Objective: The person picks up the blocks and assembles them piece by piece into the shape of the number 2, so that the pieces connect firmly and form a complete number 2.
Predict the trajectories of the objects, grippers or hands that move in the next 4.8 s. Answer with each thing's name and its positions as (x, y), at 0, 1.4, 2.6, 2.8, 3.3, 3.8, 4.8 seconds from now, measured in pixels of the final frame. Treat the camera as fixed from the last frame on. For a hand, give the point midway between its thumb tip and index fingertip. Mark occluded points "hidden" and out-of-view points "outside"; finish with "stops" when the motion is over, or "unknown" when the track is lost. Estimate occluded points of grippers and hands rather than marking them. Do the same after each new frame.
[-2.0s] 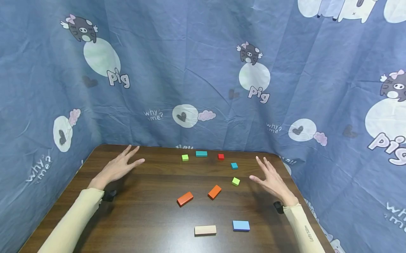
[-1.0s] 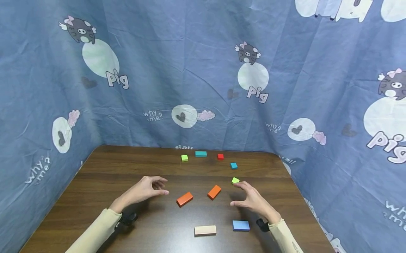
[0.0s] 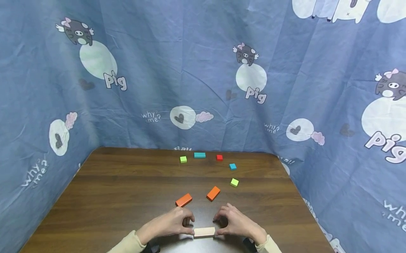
long natural wood block: (204, 232) (197, 225) (191, 226) stops
left hand: (188, 227) (184, 226) (179, 226) stops
right hand: (209, 226) (199, 224) (195, 225) (195, 225) (209, 218) (227, 218) (236, 225)

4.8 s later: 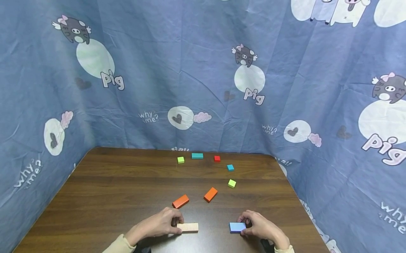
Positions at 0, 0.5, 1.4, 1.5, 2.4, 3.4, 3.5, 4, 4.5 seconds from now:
light blue rectangular block: (238, 227) (237, 226) (222, 225) (220, 225) (211, 226) (206, 226) stops
right hand: (233, 227) (232, 225) (218, 224) (217, 225) (207, 225) (202, 225) stops

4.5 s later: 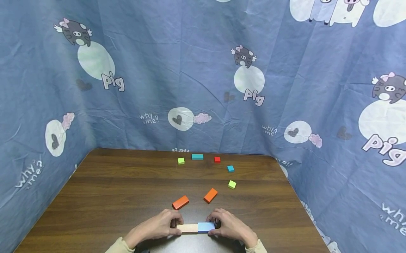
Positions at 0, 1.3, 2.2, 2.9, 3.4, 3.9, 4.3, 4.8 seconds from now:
left hand: (177, 228) (176, 229) (176, 229) (176, 228) (177, 228) (176, 228) (178, 227) (177, 203)
right hand: (202, 227) (191, 225) (191, 228) (193, 227) (189, 228) stops

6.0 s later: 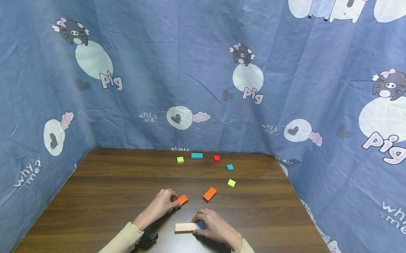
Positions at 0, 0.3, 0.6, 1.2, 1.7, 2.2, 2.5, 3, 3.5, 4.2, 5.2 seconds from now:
orange rectangular block: (180, 201) (180, 201) (181, 203) (182, 206) (183, 208) (183, 210) (183, 211) stops
left hand: (174, 201) (174, 201) (175, 203) (176, 205) (177, 208) (177, 210) (177, 211) (176, 212) stops

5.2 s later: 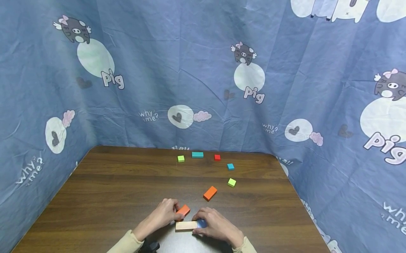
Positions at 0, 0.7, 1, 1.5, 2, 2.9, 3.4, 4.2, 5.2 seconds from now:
orange rectangular block: (210, 193) (210, 193) (210, 193) (210, 193) (210, 194) (209, 193) (208, 194) (201, 197) (195, 201)
right hand: (187, 225) (201, 208) (207, 199) (211, 190) (208, 189) (207, 189) (206, 190) (200, 192) (193, 197)

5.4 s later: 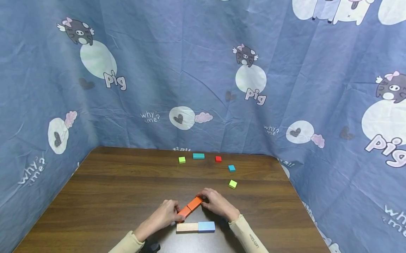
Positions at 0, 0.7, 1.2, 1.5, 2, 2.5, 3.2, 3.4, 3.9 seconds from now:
right hand: (193, 199) (192, 198) (193, 198) (198, 197) (211, 188) (222, 181) (229, 179) stops

